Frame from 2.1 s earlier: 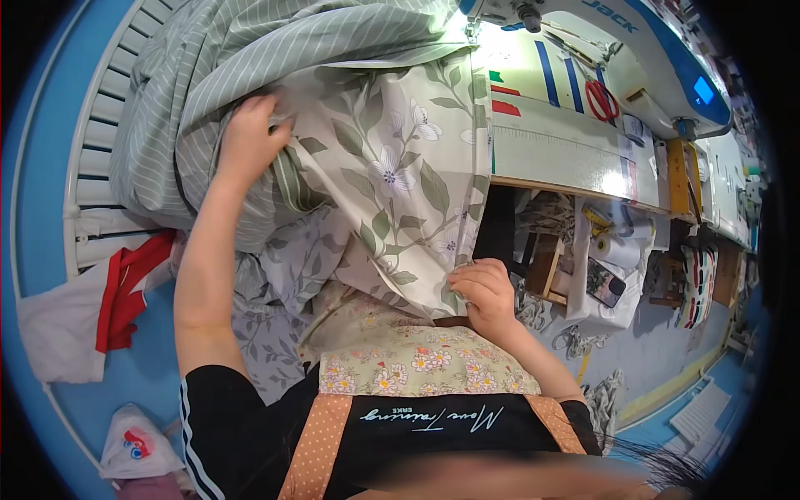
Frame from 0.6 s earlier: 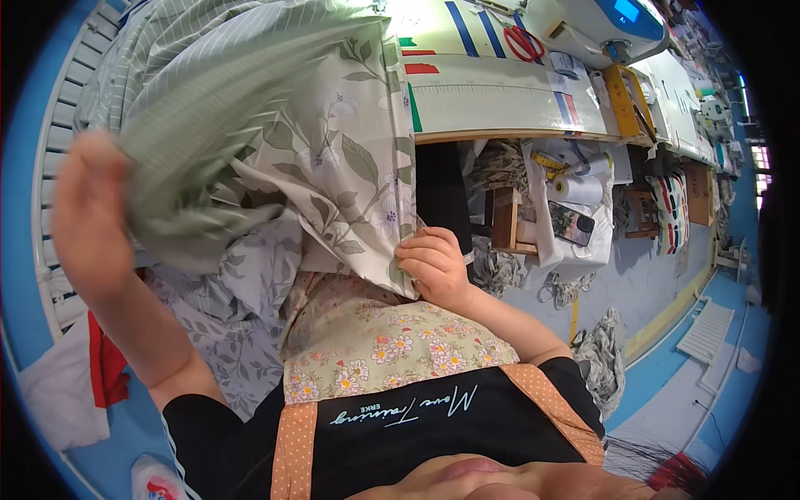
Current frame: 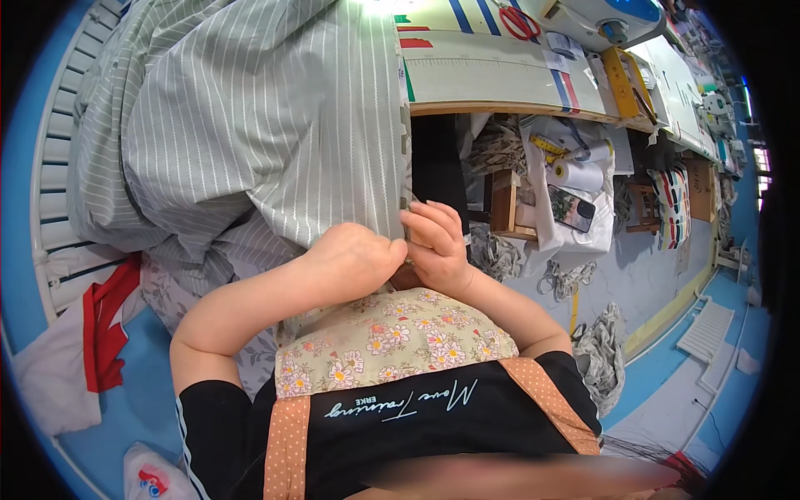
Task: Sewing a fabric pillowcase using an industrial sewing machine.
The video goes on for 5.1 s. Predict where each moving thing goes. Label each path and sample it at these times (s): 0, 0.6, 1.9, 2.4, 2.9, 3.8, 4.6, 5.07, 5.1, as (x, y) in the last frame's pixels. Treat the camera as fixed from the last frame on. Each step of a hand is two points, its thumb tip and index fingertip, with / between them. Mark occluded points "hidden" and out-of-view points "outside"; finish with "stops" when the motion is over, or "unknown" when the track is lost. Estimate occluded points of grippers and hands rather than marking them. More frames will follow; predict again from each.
grey-green striped fabric: (250, 131) (251, 102) (284, 96) (292, 83) (291, 84) (271, 155) (271, 155) (239, 173) (243, 172)
leaf-print floral fabric: (200, 294) (160, 284) (240, 293) (247, 261) (398, 196) (221, 308) (237, 280) (259, 329) (266, 323)
narrow floral piping strip: (405, 156) (409, 158) hidden hidden hidden (447, 102) stops
left hand: (388, 264)/(378, 259) (362, 33)/(356, 27) outside outside outside (295, 270)/(284, 264) (208, 360)/(201, 350) (302, 348)/(299, 343) (310, 344)/(309, 338)
right hand: (405, 251)/(404, 241) (401, 260)/(406, 259) (398, 192)/(397, 190) (396, 129)/(391, 120) (399, 99)/(388, 88) (425, 191)/(422, 184) (298, 223)/(273, 212) (291, 249)/(265, 228) (296, 251)/(270, 228)

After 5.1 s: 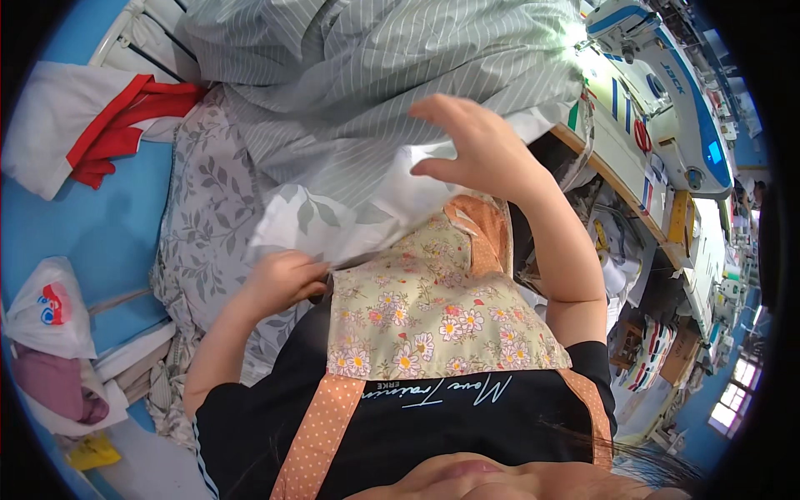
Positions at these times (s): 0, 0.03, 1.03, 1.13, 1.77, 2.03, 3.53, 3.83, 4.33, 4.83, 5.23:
grey-green striped fabric: (375, 81) (374, 84) (352, 52) (352, 47) (450, 81) (441, 46) (449, 54) (447, 52) (451, 53) (468, 20) (437, 6)
leaf-print floral fabric: (294, 225) (301, 228) (282, 191) (272, 184) (353, 281) (433, 191) (377, 203) (378, 195) (383, 189) (433, 180) (481, 143)
left hand: (318, 279)/(319, 272) (325, 282)/(328, 275) (180, 210)/(171, 212) (191, 237)/(176, 240) (323, 180)/(321, 157) (396, 29)/(388, 10) (545, 57)/(557, 66) (544, 55)/(556, 66) (543, 57)/(551, 62) (486, 153)/(489, 147) (404, 93)/(395, 86)
right hand: (424, 153)/(424, 115) (422, 160)/(419, 123) (446, 130)/(454, 105) (447, 120)/(458, 92) (525, 240)/(524, 217) (492, 259)/(489, 247) (436, 232)/(442, 234) (436, 228)/(441, 231) (436, 222)/(441, 226) (518, 180)/(530, 165) (478, 197)/(472, 195)

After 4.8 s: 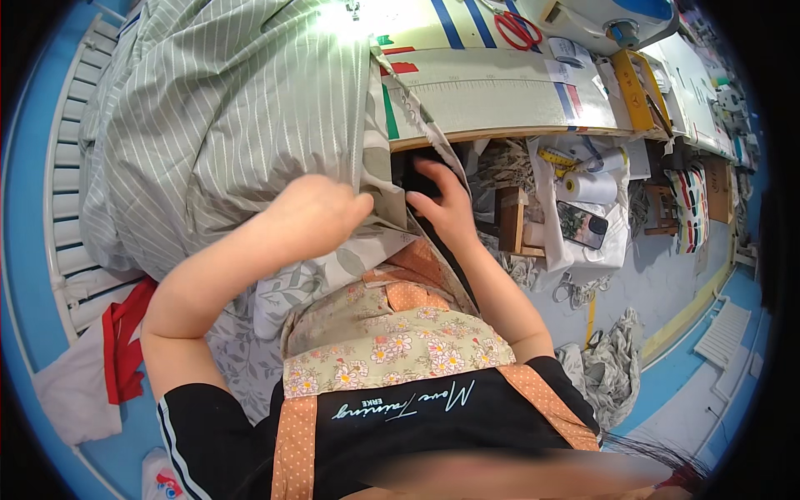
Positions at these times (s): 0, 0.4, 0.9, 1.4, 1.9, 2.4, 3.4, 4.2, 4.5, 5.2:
grey-green striped fabric: (238, 125) (211, 135) (195, 129) (213, 157) (213, 157) (213, 157) (213, 157) (213, 157) (213, 157) (226, 145)
leaf-print floral fabric: (319, 269) (351, 187) (347, 186) (362, 190) (338, 204) (320, 242) (356, 238) (361, 216) (354, 245) (349, 223)
narrow floral piping strip: (431, 127) (431, 127) (431, 127) (431, 127) (434, 130) (473, 154) (390, 207) (385, 192) (392, 183) (385, 191)
left hand: (342, 220)/(343, 210) (250, 230)/(242, 228) (265, 150)/(264, 133) (299, 158)/(329, 135) (391, 283)/(391, 273) (318, 280)/(313, 278) (404, 314)/(409, 302) (378, 294)/(366, 289) (326, 213)/(282, 189) (221, 165)/(221, 151)
right hand: (408, 192)/(416, 163) (380, 233)/(380, 225) (398, 241)/(390, 236) (385, 269)/(391, 268) (450, 192)/(453, 180) (524, 231)/(524, 228) (413, 286)/(406, 275) (407, 280)/(398, 269) (410, 271)/(404, 263) (416, 287)/(407, 286)

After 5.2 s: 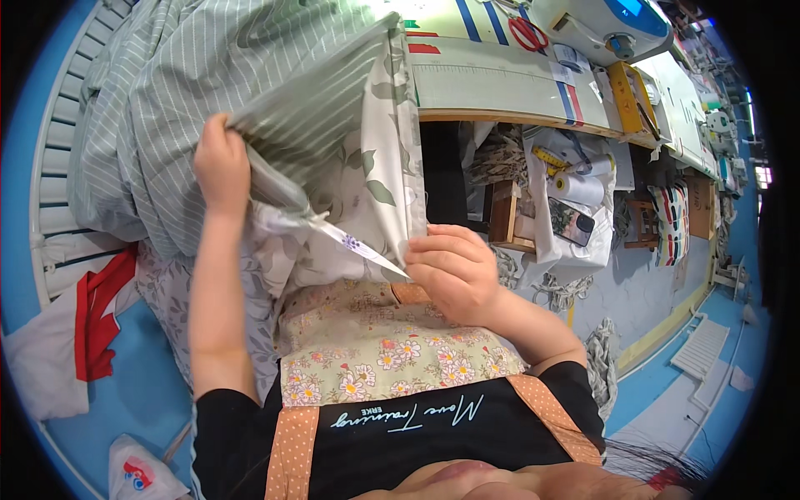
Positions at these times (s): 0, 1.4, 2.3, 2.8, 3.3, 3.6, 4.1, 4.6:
grey-green striped fabric: (231, 106) (211, 135) (262, 118) (277, 91) (277, 78) (294, 69) (307, 47) (290, 80)
leaf-print floral fabric: (356, 200) (359, 190) (249, 271) (269, 282) (278, 290) (285, 287) (260, 290) (224, 270)
narrow floral piping strip: (412, 156) (407, 153) (417, 157) (414, 131) (415, 157) (417, 164) (421, 140) hidden
left hand: (219, 133)/(221, 118) (264, 198)/(261, 196) (387, 264)/(384, 258) (262, 110)/(244, 104) outside outside outside outside
right hand: (424, 271)/(416, 269) (414, 259)/(406, 252) (409, 270)/(409, 262) (402, 282)/(406, 281) (398, 274)/(398, 268) (400, 265)/(400, 260) (406, 225)/(402, 218) (412, 190)/(404, 178)

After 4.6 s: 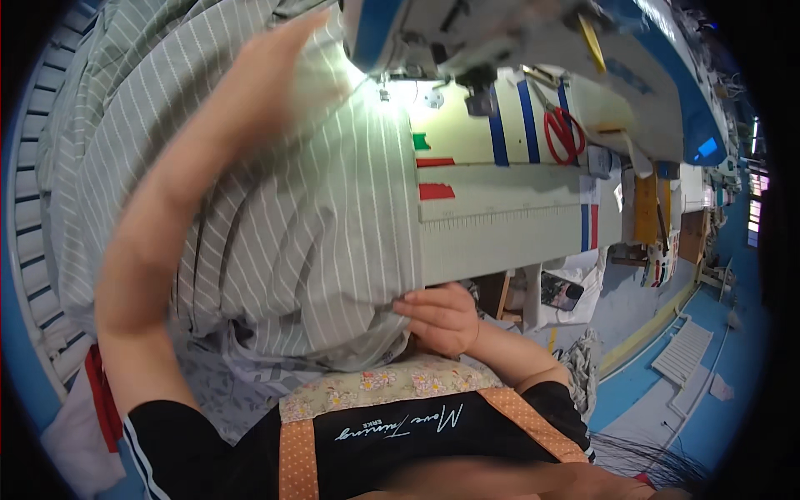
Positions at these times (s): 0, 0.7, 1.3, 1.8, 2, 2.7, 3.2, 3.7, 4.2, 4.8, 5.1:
grey-green striped fabric: (269, 200) (266, 207) (274, 177) (266, 170) (261, 162) (223, 210) (190, 193) (242, 217) (259, 232) (277, 239) (282, 238)
leaf-print floral fabric: (238, 381) (289, 373) (261, 384) (395, 288) (399, 268) (271, 339) (265, 372) (319, 354) (317, 351) (321, 380) (321, 385)
left hand: (328, 75)/(327, 33) (349, 36)/(332, 27) (341, 8)/outside outside outside (226, 92)/(215, 60) (203, 227)/(188, 218) (147, 130)/(125, 107) (304, 183)/(320, 153) (369, 137)/(394, 120) (382, 146)/(397, 133)
right hand: (409, 323)/(402, 319) (412, 319)/(411, 318) (411, 268)/(407, 266) (405, 207)/(392, 199) (405, 184)/(391, 177) (432, 225)/(431, 192) (328, 298)/(313, 288) (391, 356)/(388, 352) (391, 355)/(385, 348) (401, 393)/(397, 384) (401, 395)/(403, 387)

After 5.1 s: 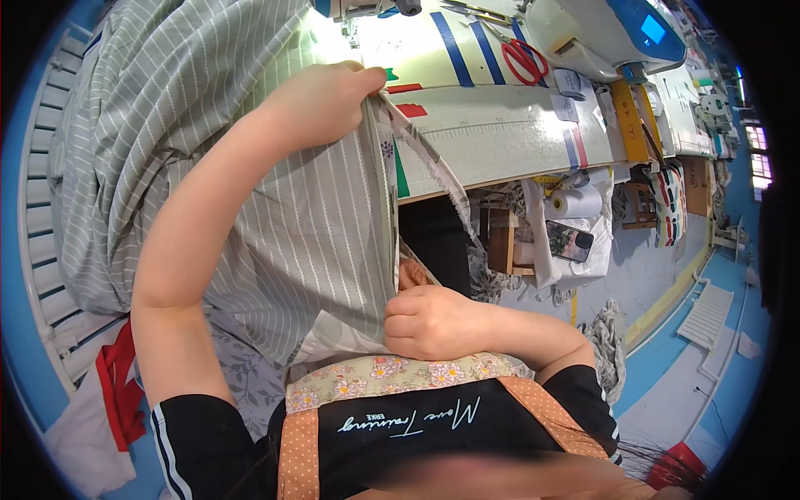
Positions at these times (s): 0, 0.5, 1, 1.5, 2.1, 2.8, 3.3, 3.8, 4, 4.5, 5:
grey-green striped fabric: (269, 181) (239, 145) (237, 135) (242, 136) (240, 135) (247, 142) (239, 162) (235, 175) (231, 172) (233, 166) (232, 163)
leaf-print floral fabric: (319, 340) (247, 362) (245, 353) (247, 350) (246, 354) (253, 347) (266, 375) (269, 396) (268, 395) (267, 389) (266, 379)
narrow floral piping strip: (435, 160) (435, 160) (382, 126) (378, 129) (381, 130) (385, 140) (388, 152) (388, 172) (387, 167) (389, 154) (388, 144)
left hand: (356, 95)/(368, 83) (356, 144)/(369, 135) (354, 158)/(365, 153) (356, 169)/(359, 162) (352, 171)/(367, 152) (357, 192)/(369, 181) (401, 236)/(402, 221) (403, 303)/(402, 297) stops
right hand: (408, 351)/(409, 340) (439, 171)/(452, 151) (406, 178)/(409, 174) (408, 174)/(411, 168) (407, 185)/(402, 175) (405, 164)/(393, 153) (400, 163)/(389, 151) (394, 174)/(392, 166) (399, 177)/(395, 173) (404, 196)/(382, 185) (398, 198)/(389, 191)

